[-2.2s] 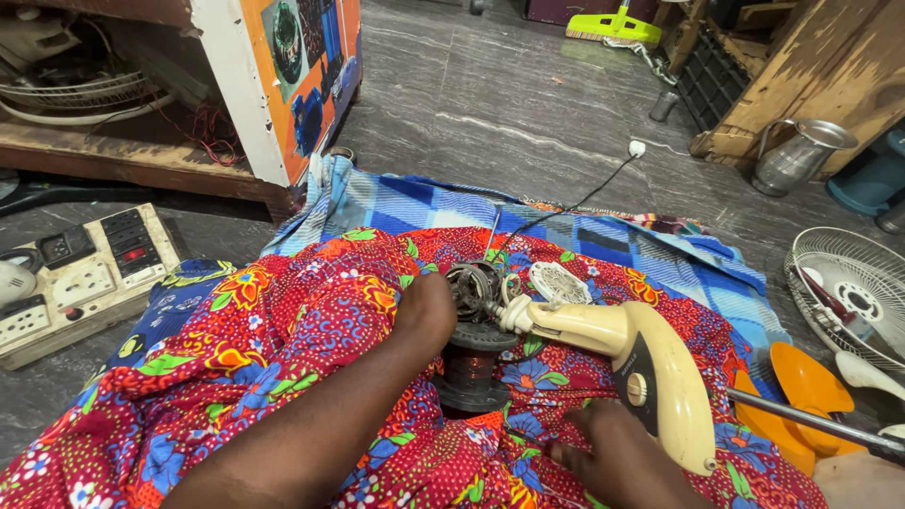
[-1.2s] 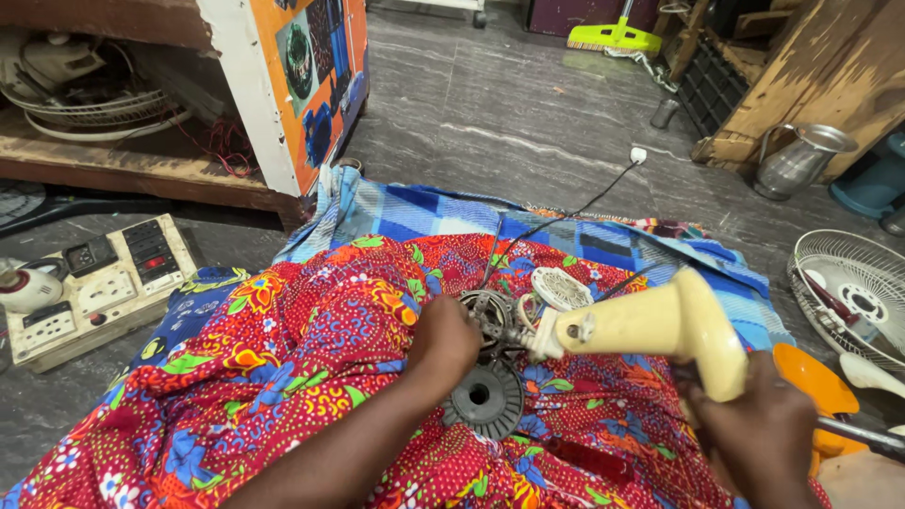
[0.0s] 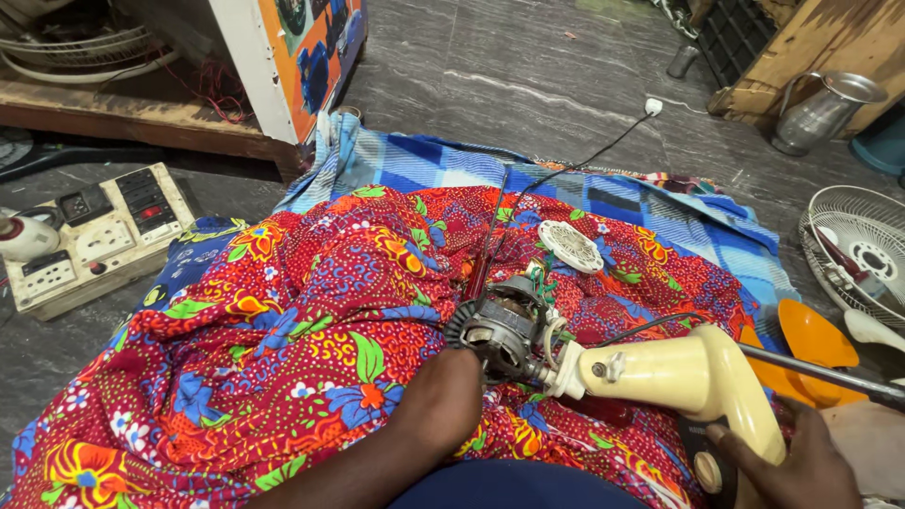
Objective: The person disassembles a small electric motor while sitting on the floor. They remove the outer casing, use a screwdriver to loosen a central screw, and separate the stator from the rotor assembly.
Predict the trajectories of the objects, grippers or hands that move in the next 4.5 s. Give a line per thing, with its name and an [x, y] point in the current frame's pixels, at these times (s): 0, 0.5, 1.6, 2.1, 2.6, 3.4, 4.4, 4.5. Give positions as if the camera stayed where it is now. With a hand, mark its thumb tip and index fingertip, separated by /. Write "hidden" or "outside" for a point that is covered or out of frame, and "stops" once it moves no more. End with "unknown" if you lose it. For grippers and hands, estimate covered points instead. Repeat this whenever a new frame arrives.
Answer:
fan motor with cream plastic stand: [544, 361] [530, 363] [529, 358] [529, 349] [530, 350] [543, 334] stops
left hand: [461, 385]/[467, 388] [461, 390]/[465, 393] [534, 378]/[476, 317] [524, 365]/[484, 326] [522, 368]/[476, 321] [520, 346]/[488, 311] [500, 350]/[492, 301] [498, 355]/[490, 306]
right hand: [718, 437]/[794, 400] [510, 286]/[520, 259] [521, 309]/[527, 282] [549, 337]/[566, 330] [464, 400]/[481, 422] [499, 381]/[506, 404] [521, 363]/[527, 385] [518, 373]/[523, 393]

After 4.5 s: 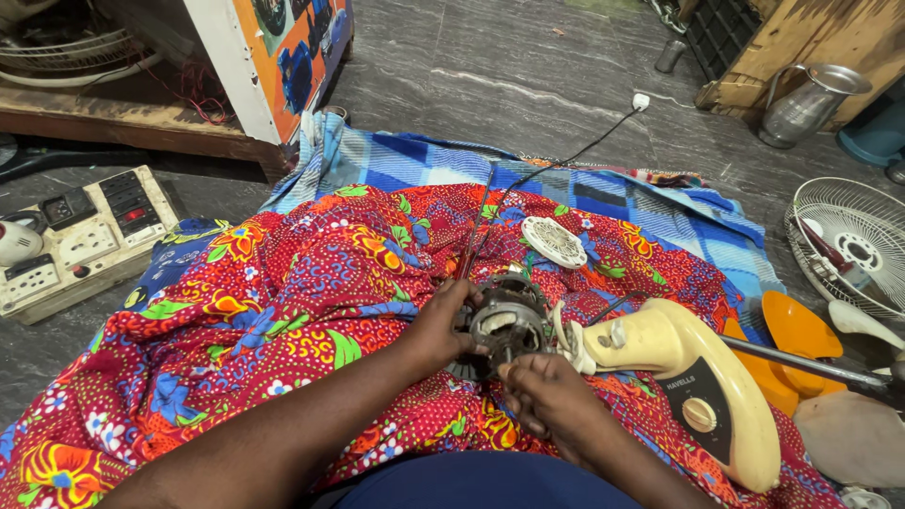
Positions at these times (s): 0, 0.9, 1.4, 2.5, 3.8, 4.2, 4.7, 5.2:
fan motor with cream plastic stand: [532, 331] [526, 352] [529, 348] [533, 353] [516, 324] stops
left hand: [488, 352]/[480, 303] [484, 322]/[479, 297] [494, 333]/[474, 291] [498, 355]/[489, 309] [474, 362]/[471, 279] [488, 352]/[477, 277] [482, 359]/[487, 290] [487, 356]/[485, 286]
right hand: [507, 369]/[512, 389] [497, 410]/[492, 407] [519, 400]/[535, 427] [591, 403]/[583, 350] [557, 337]/[574, 307] [526, 302]/[531, 268] [534, 358]/[549, 305] [525, 306]/[510, 263]

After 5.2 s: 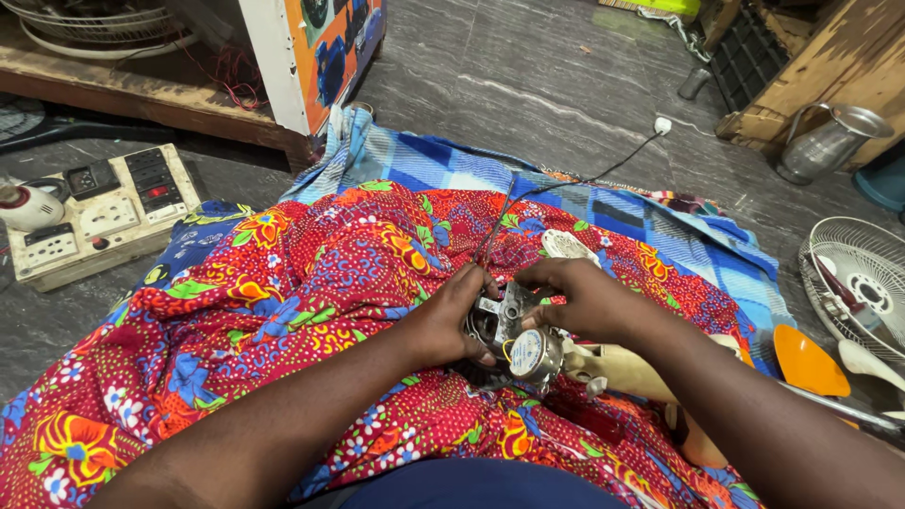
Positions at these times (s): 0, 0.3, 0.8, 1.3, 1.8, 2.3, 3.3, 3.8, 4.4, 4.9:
fan motor with cream plastic stand: [523, 336] [528, 336] [521, 350] [525, 350] [524, 356] [522, 362] stops
left hand: [490, 363]/[494, 293] [491, 367]/[497, 268] [483, 384]/[495, 298] [481, 372]/[499, 298] [488, 381]/[503, 297] [490, 385]/[508, 298] [487, 380]/[501, 306] [490, 384]/[506, 313] stops
right hand: [532, 317]/[520, 273] [518, 303]/[522, 286] [518, 352]/[516, 296] [523, 296]/[525, 284] [520, 295]/[519, 314] [539, 309]/[535, 320] [526, 306]/[521, 324] [534, 314]/[526, 326] stops

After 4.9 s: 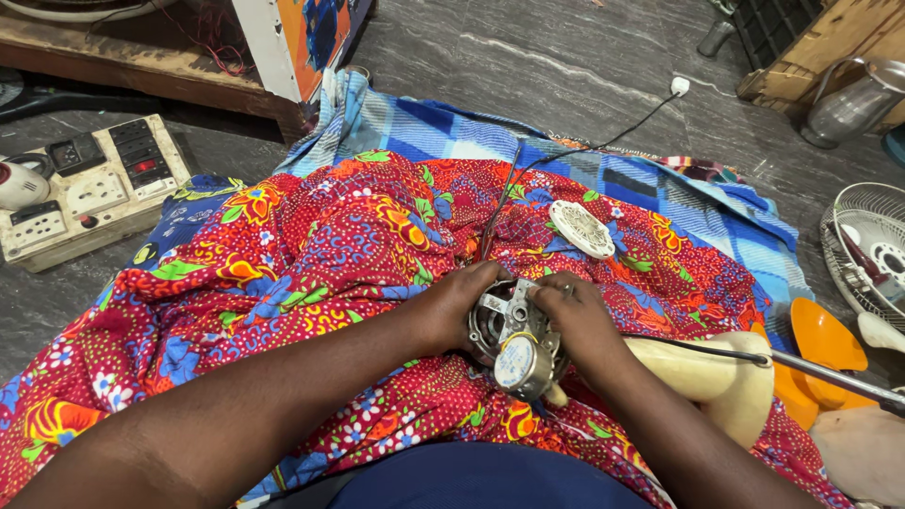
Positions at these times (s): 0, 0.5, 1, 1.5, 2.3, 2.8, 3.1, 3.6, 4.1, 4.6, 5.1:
left hand: [493, 359]/[509, 289] [490, 363]/[513, 289] [474, 375]/[516, 292] [479, 366]/[511, 290] stops
right hand: [538, 294]/[532, 300] [527, 292]/[525, 298] [530, 296]/[526, 300] [528, 294]/[523, 303] [524, 303]/[520, 298] [520, 309]/[514, 296] [521, 318]/[515, 295] [525, 307]/[524, 280] [566, 314]/[523, 308] [573, 304]/[523, 306] [564, 305]/[523, 308]

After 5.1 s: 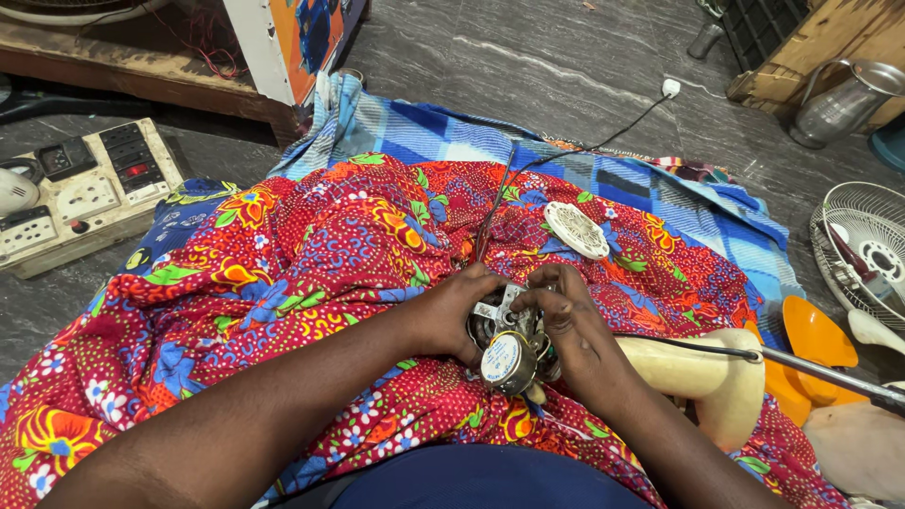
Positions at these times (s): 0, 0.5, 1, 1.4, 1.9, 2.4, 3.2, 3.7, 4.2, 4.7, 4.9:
fan motor with cream plastic stand: [520, 339] [527, 340] [525, 339] [530, 327] [526, 324] [529, 323] [533, 323] [526, 326] [531, 325] [523, 325] [523, 325]
left hand: [477, 370]/[511, 291] [480, 370]/[511, 290] [480, 370]/[517, 282] [483, 357]/[498, 276] [483, 359]/[496, 282] [493, 360]/[491, 277] [491, 360]/[502, 271] [470, 367]/[517, 264] [534, 339]/[519, 321] [523, 378]/[522, 320] [519, 379]/[519, 321]
right hand: [560, 306]/[520, 310] [581, 307]/[564, 284] [567, 364]/[557, 320] [563, 318]/[562, 264] [527, 356]/[517, 300] [520, 387]/[535, 313] [548, 373]/[556, 352] [548, 364]/[537, 342] [546, 337]/[542, 326] [539, 334]/[530, 325] [544, 334]/[533, 328]

